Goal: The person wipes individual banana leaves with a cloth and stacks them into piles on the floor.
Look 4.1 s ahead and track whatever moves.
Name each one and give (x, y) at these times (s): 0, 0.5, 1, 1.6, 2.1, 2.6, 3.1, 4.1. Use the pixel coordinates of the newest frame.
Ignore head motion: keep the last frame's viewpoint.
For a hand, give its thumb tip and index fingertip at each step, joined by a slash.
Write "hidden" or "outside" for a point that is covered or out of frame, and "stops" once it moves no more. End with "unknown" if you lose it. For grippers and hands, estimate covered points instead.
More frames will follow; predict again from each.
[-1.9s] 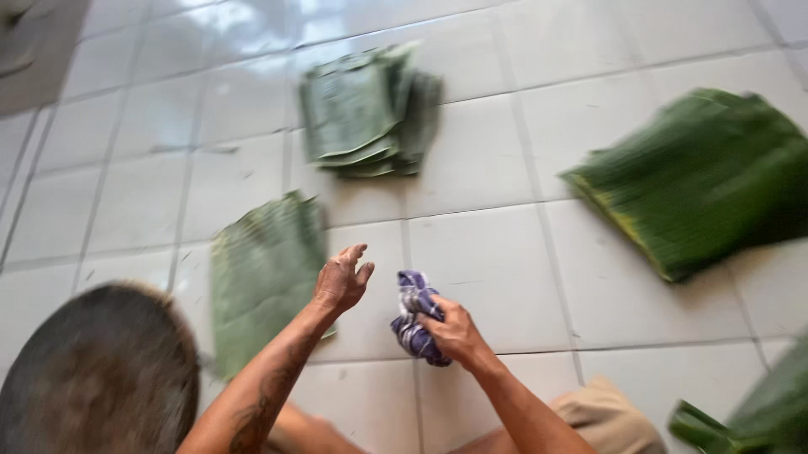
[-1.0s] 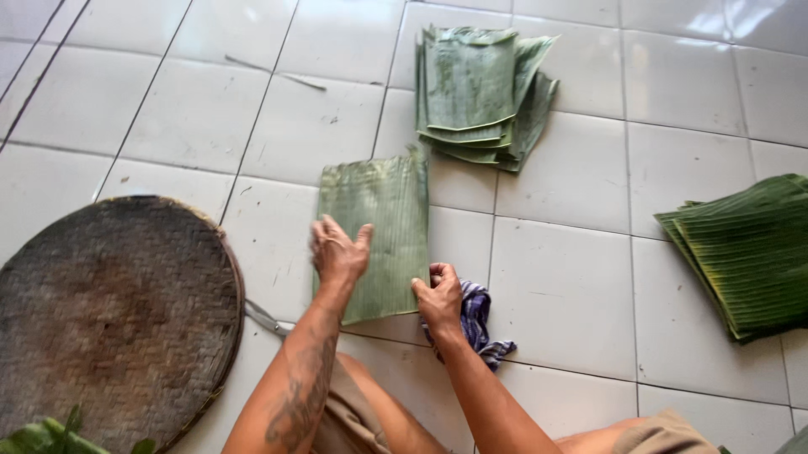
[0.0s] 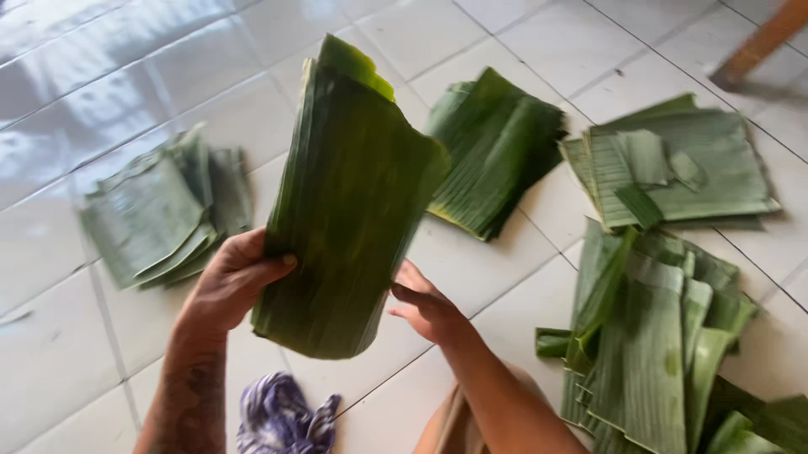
purple and white striped cloth: (285, 416) (285, 416) (285, 416) (285, 416) (285, 416) (279, 411) (280, 398) (282, 387)
bunch of large banana leaves: (347, 202) (457, 125) (473, 160) (468, 148) stops
stack of pale banana leaves: (167, 212) (167, 212) (167, 212) (167, 212) (167, 212) (167, 212) (178, 207) (191, 183)
square banana leaf piece: (143, 217) (143, 217) (143, 217) (143, 217) (143, 217) (143, 217) (143, 217) (181, 178)
left hand: (297, 266)/(305, 245) (387, 147)/(390, 129) (425, 154)/(420, 137) (435, 217)/(443, 194) (385, 257)/(377, 232) (247, 339)/(240, 330) (135, 235)/(142, 244) (211, 218)/(191, 232)
right hand: (385, 279)/(389, 247) (475, 215)/(494, 237) (497, 206)/(519, 202) (459, 227)/(478, 200) (440, 234)/(462, 202) outside/(252, 426) (264, 447)/(257, 423) (268, 418)/(255, 402)

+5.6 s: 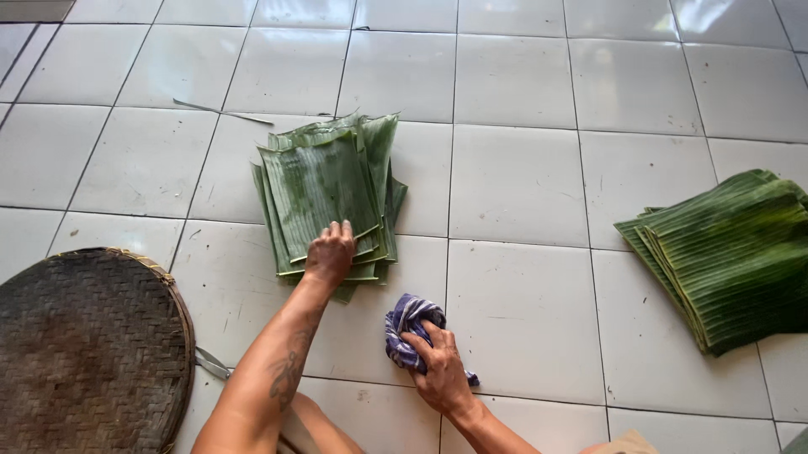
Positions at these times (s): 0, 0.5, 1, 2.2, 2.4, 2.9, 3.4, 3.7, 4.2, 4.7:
purple and white striped cloth: (415, 330) (448, 335) (478, 322) (477, 298) (476, 329) (534, 330) (664, 343) (507, 357) (617, 266) (501, 265)
square banana leaf piece: (321, 193) (322, 195) (414, 207) (479, 337) (480, 336) (471, 334) (503, 324) (501, 343) (496, 336) (482, 353)
left hand: (350, 237)/(345, 222) (351, 245)/(337, 222) (370, 275)/(377, 272) (427, 362)/(417, 364) (426, 361)/(417, 364) (427, 365)/(417, 364) (460, 388)/(465, 393) (456, 389)/(437, 342) (458, 399)/(411, 337) (456, 400)/(411, 342)
right hand: (411, 364)/(404, 334) (444, 354)/(440, 327) (482, 317)/(485, 308) (487, 328)/(466, 300) (500, 360)/(483, 333) (544, 362)/(533, 342) (669, 341)/(677, 340) (506, 376)/(505, 354) (580, 298)/(598, 272) (512, 286)/(505, 286)

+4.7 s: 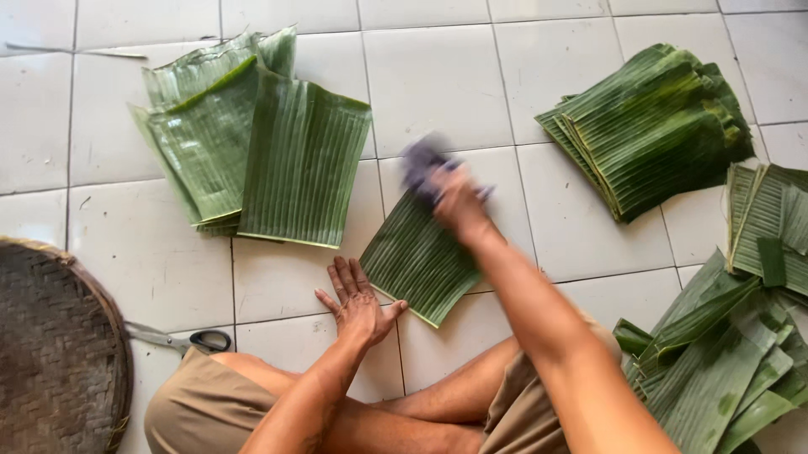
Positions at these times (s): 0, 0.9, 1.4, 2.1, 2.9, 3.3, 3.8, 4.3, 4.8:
purple and white striped cloth: (433, 172) (400, 284) (428, 284) (448, 163) (459, 299) (491, 226) (494, 215) (474, 223) (532, 207)
square banana leaf piece: (423, 255) (437, 236) (436, 234) (429, 248) (443, 245) (472, 143) (504, 68) stops
rectangular banana leaf piece: (303, 161) (303, 161) (303, 161) (303, 161) (303, 161) (303, 161) (303, 161) (307, 159) (415, 239)
left hand: (406, 304)/(354, 261) (395, 308)/(353, 260) (406, 303)/(353, 259) (409, 304)/(356, 260) (383, 285)/(371, 259) (419, 177)/(408, 175) (466, 147)/(451, 127) (322, 241)/(320, 236) (353, 269)/(350, 263)
right hand: (445, 190)/(439, 190) (417, 313)/(406, 292) (447, 305)/(436, 282) (470, 195)/(455, 171) (482, 321)/(469, 305) (487, 250)/(481, 237) (495, 226)/(497, 215) (475, 235)/(476, 221) (518, 212)/(521, 207)

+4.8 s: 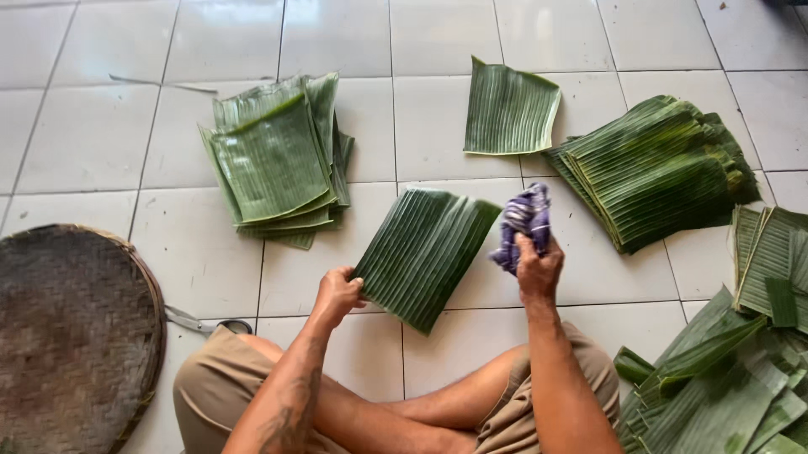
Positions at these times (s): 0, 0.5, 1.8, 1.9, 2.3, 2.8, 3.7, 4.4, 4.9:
purple and white striped cloth: (525, 224) (389, 232) (453, 223) (399, 242) (408, 297) (479, 278) (476, 218) (433, 189) (427, 182)
rectangular banana leaf piece: (423, 256) (426, 255) (421, 255) (425, 253) (424, 249) (432, 226) (420, 244) stops
left hand: (363, 278)/(361, 274) (372, 291)/(352, 274) (373, 290)/(352, 273) (371, 289)/(353, 275) (353, 287)/(352, 276) (390, 284)/(398, 283) (401, 306)/(344, 266) stops
right hand: (513, 228)/(516, 225) (409, 251)/(389, 232) (453, 261)/(440, 232) (408, 278)/(385, 254) (419, 331)/(397, 316) (484, 287)/(486, 280) (477, 243)/(475, 218) (450, 206)/(436, 197) (441, 204)/(425, 189)

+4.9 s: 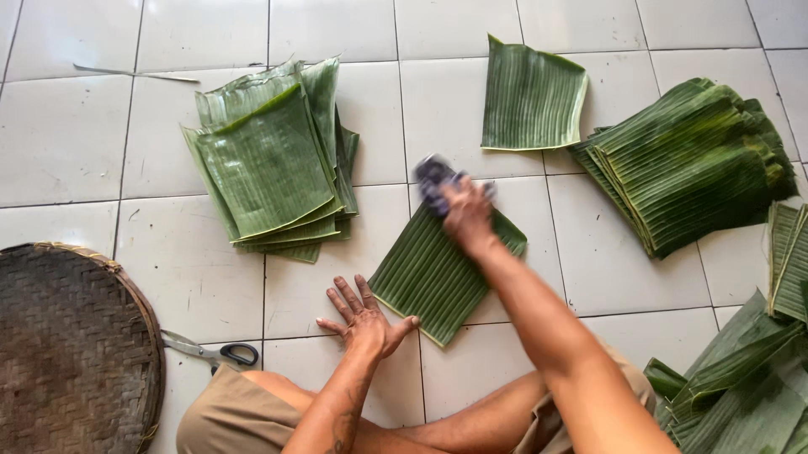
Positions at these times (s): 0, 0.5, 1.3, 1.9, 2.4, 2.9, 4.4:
purple and white striped cloth: (442, 183) (505, 209) (457, 336) (467, 301) (488, 277) (435, 283) (433, 266)
rectangular banana leaf piece: (444, 265) (444, 260) (452, 256) (518, 157) (537, 110) stops
glossy banana leaf piece: (264, 163) (264, 163) (264, 163) (264, 163) (264, 163) (262, 164) (432, 279)
left hand: (422, 320)/(357, 277) (422, 321)/(357, 278) (422, 325)/(364, 276) (451, 219)/(452, 213) (508, 154)/(488, 164) (353, 196)/(345, 188) (381, 308)/(370, 307)
right hand: (458, 207)/(440, 190) (518, 233)/(509, 214) (485, 361)/(457, 347) (491, 323)/(469, 307) (513, 295)/(482, 277) (451, 302)/(432, 281) (442, 301)/(430, 279)

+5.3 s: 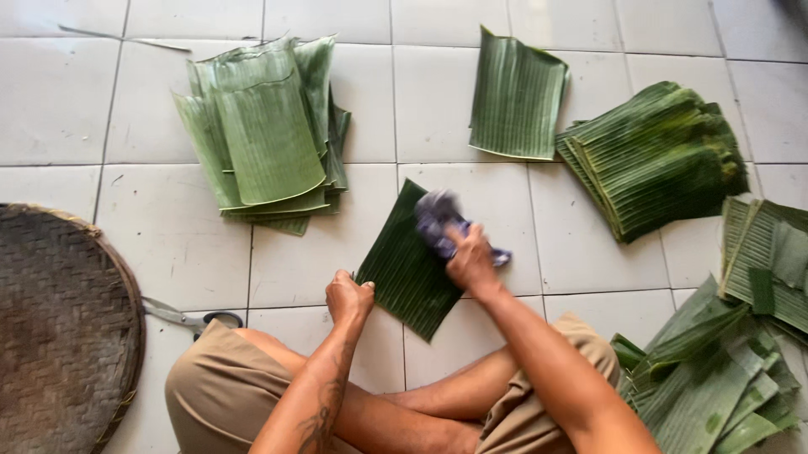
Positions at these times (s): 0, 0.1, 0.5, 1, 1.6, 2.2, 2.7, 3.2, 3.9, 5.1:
purple and white striped cloth: (443, 224) (473, 207) (456, 240) (424, 193) (530, 221) (403, 203) (411, 251) (412, 281) (469, 216) (521, 209)
glossy banana leaf piece: (414, 260) (419, 259) (417, 258) (419, 267) (426, 254) (428, 259) (430, 251) (433, 249) (425, 258) (487, 165)
left hand: (368, 285)/(352, 283) (368, 285)/(353, 283) (369, 284)/(354, 282) (368, 283)/(355, 282) (418, 333)/(420, 314) (408, 307)/(352, 263) (409, 306)/(352, 263) (411, 309)/(354, 262) (417, 318)/(357, 264) (447, 185)/(449, 184)
right hand: (461, 249)/(448, 233) (479, 235)/(469, 212) (478, 271)/(464, 247) (440, 222)/(427, 201) (522, 226)/(527, 223) (431, 208)/(412, 192) (432, 261)/(418, 250) (440, 299)/(420, 284) (484, 245)/(473, 222) (515, 238)/(529, 215)

